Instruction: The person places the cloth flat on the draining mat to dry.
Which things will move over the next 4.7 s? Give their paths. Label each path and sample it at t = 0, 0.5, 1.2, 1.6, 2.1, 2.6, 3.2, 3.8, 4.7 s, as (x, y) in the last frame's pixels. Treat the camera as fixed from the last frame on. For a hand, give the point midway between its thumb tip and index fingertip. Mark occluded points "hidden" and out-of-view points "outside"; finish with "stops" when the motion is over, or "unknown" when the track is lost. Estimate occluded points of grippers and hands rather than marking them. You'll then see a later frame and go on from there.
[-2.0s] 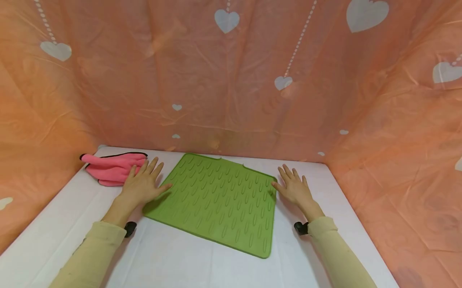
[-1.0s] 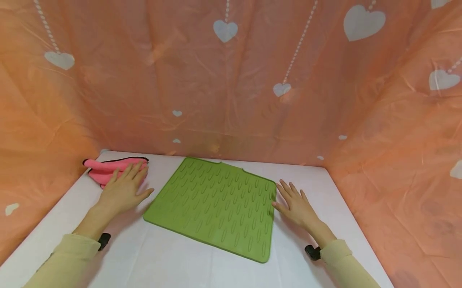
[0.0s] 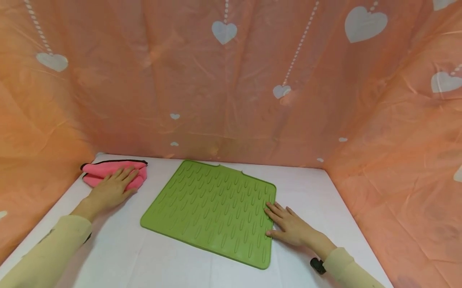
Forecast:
pink cloth with black trim: (114, 173) (114, 175) (130, 174) (162, 168) (210, 181) (221, 200) stops
left hand: (135, 181) (134, 179) (130, 163) (153, 152) (204, 166) (219, 192) (218, 202) (202, 194) (197, 205)

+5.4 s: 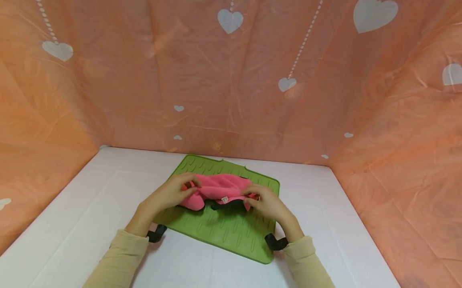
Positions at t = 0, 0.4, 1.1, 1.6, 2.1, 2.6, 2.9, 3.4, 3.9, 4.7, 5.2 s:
pink cloth with black trim: (219, 190) (217, 196) (214, 196) (214, 197) (212, 196) (210, 196) (210, 198) (214, 198) stops
left hand: (196, 190) (197, 200) (176, 187) (172, 197) (170, 187) (171, 180) (173, 183) (194, 205) (197, 217) (184, 196) (174, 187)
right hand: (239, 200) (243, 212) (228, 217) (228, 226) (231, 221) (244, 226) (239, 222) (222, 221) (222, 217) (230, 207) (230, 215)

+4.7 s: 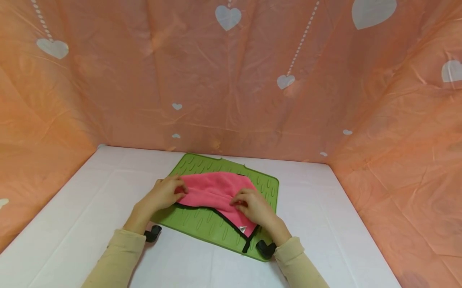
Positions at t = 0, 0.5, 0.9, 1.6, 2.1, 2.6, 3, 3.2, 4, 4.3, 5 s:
pink cloth with black trim: (215, 194) (215, 195) (215, 194) (214, 196) (209, 202) (210, 206) (212, 205) stops
left hand: (183, 195) (173, 186) (175, 189) (173, 187) (162, 205) (168, 189) (176, 182) (177, 183) (178, 177) (179, 179) (188, 169)
right hand: (230, 205) (229, 214) (224, 225) (227, 223) (224, 235) (226, 213) (253, 189) (251, 191) (258, 184) (257, 190) (257, 179)

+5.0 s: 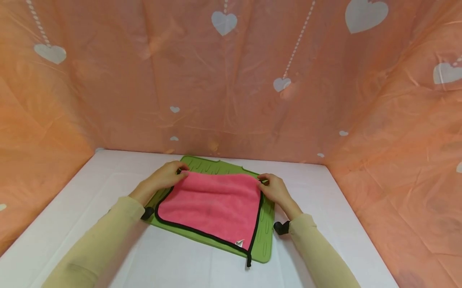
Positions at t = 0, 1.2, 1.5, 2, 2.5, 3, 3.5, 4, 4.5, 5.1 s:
pink cloth with black trim: (213, 205) (212, 215) (212, 215) (212, 214) (211, 215) (214, 205) (214, 202) stops
left hand: (186, 172) (174, 207) (175, 209) (180, 190) (181, 190) (184, 171) (192, 159) (193, 160) (193, 162) (196, 169)
right hand: (255, 181) (252, 209) (251, 216) (253, 204) (250, 210) (255, 186) (257, 176) (257, 177) (256, 175) (255, 180)

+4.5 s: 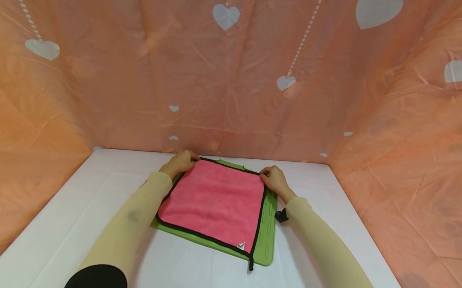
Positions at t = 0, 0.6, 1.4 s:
left hand: (194, 162) (197, 169) (195, 207)
right hand: (258, 175) (257, 180) (246, 216)

